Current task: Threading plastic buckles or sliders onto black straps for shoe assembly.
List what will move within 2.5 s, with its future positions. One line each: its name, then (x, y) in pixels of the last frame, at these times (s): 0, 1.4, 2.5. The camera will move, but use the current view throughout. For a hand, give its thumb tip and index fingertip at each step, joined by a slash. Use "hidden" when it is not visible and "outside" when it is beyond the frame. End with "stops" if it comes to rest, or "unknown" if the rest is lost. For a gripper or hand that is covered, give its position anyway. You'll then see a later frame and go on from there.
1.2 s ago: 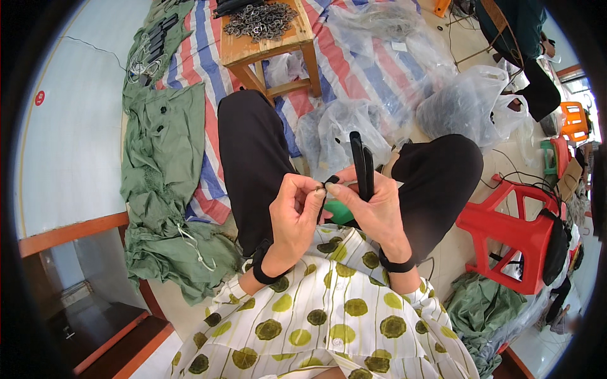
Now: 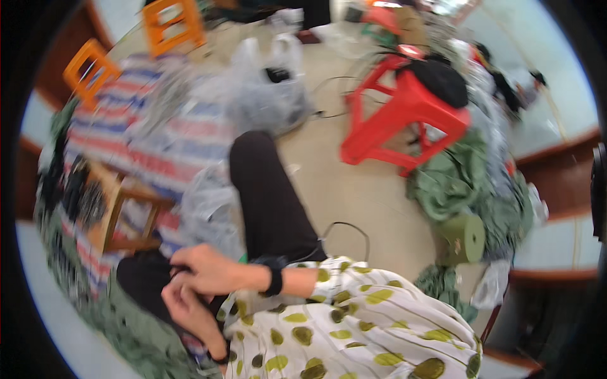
bundle of black straps: (180, 270) (195, 232) (194, 229)
left hand: (181, 283)/(182, 281) (201, 276)/(200, 271) (197, 276)/(203, 275)
right hand: (177, 277)/(180, 269) (188, 253)/(198, 258) (187, 242)/(188, 247)

